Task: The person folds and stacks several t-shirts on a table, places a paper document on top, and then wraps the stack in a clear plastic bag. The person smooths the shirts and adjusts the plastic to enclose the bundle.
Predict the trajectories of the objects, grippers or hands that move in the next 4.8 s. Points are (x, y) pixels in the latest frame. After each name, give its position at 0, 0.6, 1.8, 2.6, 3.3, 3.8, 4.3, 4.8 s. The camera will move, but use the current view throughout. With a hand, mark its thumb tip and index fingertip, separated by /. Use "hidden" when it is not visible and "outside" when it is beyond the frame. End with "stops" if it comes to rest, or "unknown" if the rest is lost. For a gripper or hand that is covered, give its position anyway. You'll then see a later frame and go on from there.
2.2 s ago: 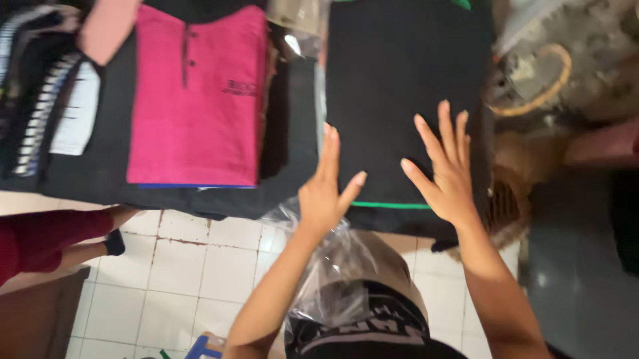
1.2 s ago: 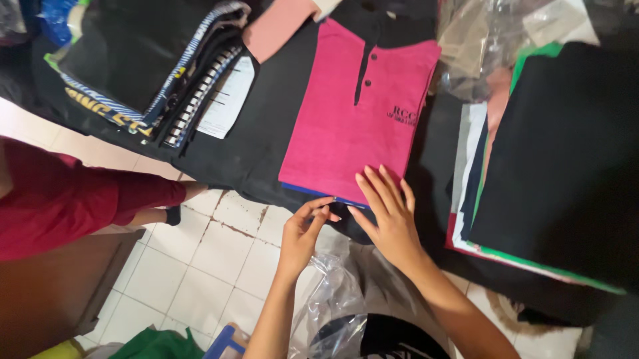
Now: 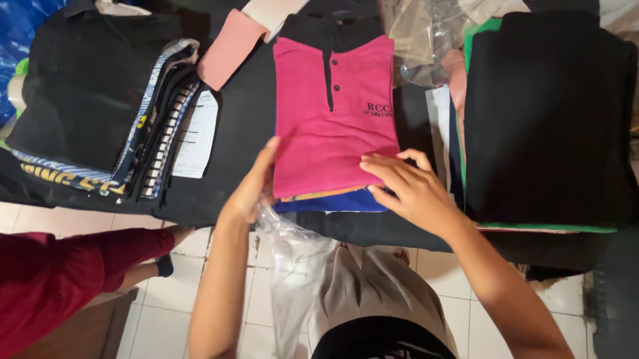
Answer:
pink polo shirt with folded garments beneath: (334, 112) (344, 110) outside (531, 110) (534, 120) stops
clear plastic bag: (297, 274) (303, 271) (460, 295) (437, 308) (445, 194) (449, 181) (447, 184) (447, 154)
left hand: (272, 145)/(299, 159) (305, 144)/(311, 129) (633, 40)/(572, 35) (488, 180)/(468, 150) (536, 54)/(520, 20) (528, 56)/(515, 25) (535, 71)/(532, 47) (557, 57)/(546, 32)
right hand: (372, 189)/(368, 162) (431, 160)/(398, 170) unknown

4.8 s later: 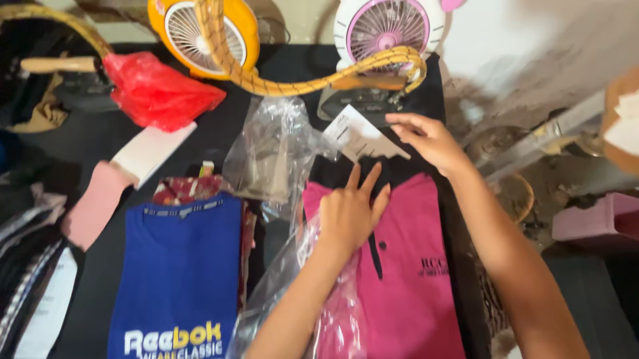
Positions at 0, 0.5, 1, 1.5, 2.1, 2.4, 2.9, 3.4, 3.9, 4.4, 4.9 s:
white paper receipt: (359, 138) (353, 126) (354, 120) (374, 205) outside outside (434, 316) (405, 305) (401, 293) stops
clear plastic bag: (300, 304) (289, 269) (286, 275) (289, 346) outside outside outside outside outside outside outside
left hand: (389, 188)/(377, 161) (380, 182)/(368, 164) (378, 181)/(368, 161) (305, 213)/(321, 205) outside/(369, 300) outside/(385, 317) (350, 341)/(336, 295) (363, 334)/(345, 288) (369, 346)/(355, 288) outside/(370, 298) outside/(365, 301)
right hand: (396, 131)/(387, 119) (351, 126)/(348, 92) (354, 114)/(352, 109) (422, 260)/(422, 249) outside (514, 279)/(528, 267) (467, 234)/(474, 212) (413, 236)/(431, 197) (379, 314)/(371, 244) (381, 333)/(367, 249) (405, 351)/(390, 264)

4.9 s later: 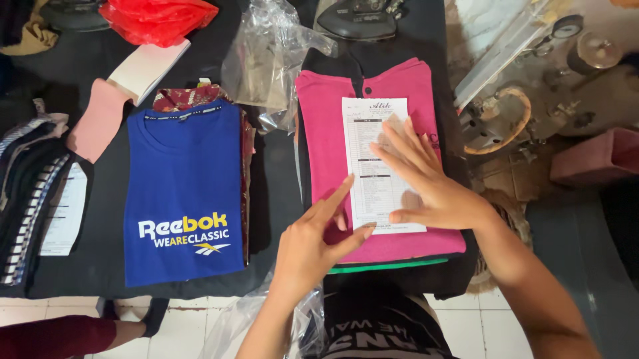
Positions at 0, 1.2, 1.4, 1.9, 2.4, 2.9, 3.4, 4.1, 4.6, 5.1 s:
clear plastic bag: (270, 324) outside outside outside outside (340, 344) (361, 341) (370, 235) (373, 221) (370, 212)
left hand: (369, 235)/(349, 178) outside/(411, 341) outside/(390, 332) outside/(356, 338) (320, 340)/(337, 319) (232, 310)/(254, 284) (194, 269)/(235, 247) (288, 168)/(294, 166) (299, 164)/(310, 178) (253, 154)/(267, 164)
right hand: (384, 224)/(373, 148) (465, 333)/(444, 327) (476, 322)/(453, 317) outside/(419, 335) outside/(406, 331) (490, 327)/(484, 312) (560, 306)/(536, 293) (438, 152)/(436, 155) (431, 158)/(427, 163) (471, 133)/(472, 136)

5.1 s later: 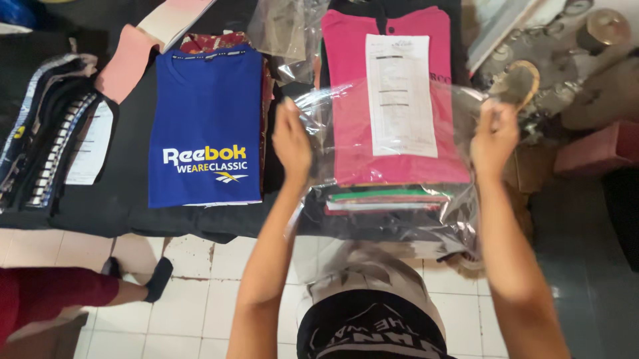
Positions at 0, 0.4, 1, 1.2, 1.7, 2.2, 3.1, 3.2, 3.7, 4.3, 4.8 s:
clear plastic bag: (389, 170) (403, 229) (374, 286) (381, 293) (349, 310) (347, 310) (358, 312) (358, 311) (354, 312) (349, 313) (355, 327)
left hand: (292, 103)/(301, 117) (257, 161)/(279, 162) (303, 244)/(295, 223) (300, 256)/(296, 239) (274, 269)/(274, 251) (240, 253)/(267, 250) (290, 260)/(292, 253) (286, 257)/(291, 252) (278, 264)/(281, 262) (271, 262)/(279, 280) (243, 256)/(247, 275)
right hand: (487, 104)/(487, 107) (595, 189)/(578, 193) (483, 309)/(489, 278) (479, 293)/(479, 293) (454, 294)/(444, 283) (442, 288)/(441, 285) (438, 297)/(433, 288) (437, 298)/(431, 286) (441, 297)/(431, 286) (444, 319)/(444, 322) (483, 348)/(479, 353)

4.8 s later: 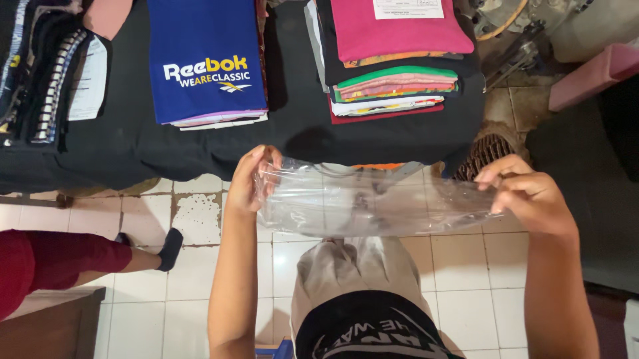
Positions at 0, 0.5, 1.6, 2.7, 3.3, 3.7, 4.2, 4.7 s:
clear plastic bag: (374, 199) (376, 216) (373, 197) (388, 145) (392, 144) (394, 142) (390, 148) (389, 147)
left hand: (259, 148)/(264, 168) (264, 152)/(265, 165) (305, 172)/(299, 151) (328, 134)/(316, 130) (323, 123)/(317, 120) (315, 123)/(309, 116) (309, 125)/(307, 114) (302, 115)/(305, 105)
right hand: (498, 198)/(494, 208) (535, 219)/(523, 231) (461, 180)/(468, 165) (435, 128)/(457, 128) (438, 118)/(453, 110) (443, 112)/(449, 104) (449, 116)/(446, 99) (436, 99)/(441, 84)

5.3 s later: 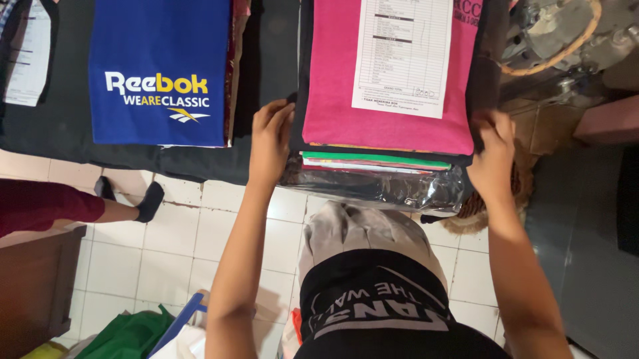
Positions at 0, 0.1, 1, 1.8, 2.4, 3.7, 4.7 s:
clear plastic bag: (377, 187) (377, 187) (366, 198) (368, 200) (384, 196) (380, 188) (383, 190)
left hand: (288, 120)/(290, 109) (288, 138)/(288, 128) (280, 184)/(297, 168) (286, 178)/(295, 166) (317, 179)/(321, 172) (306, 138)/(303, 121) (332, 143)/(327, 134)
right hand: (462, 136)/(473, 124) (463, 154)/(472, 144) (438, 191)/(446, 182) (448, 200)/(446, 184) (483, 161)/(484, 157) (463, 152)/(477, 157) (455, 146)/(464, 134)

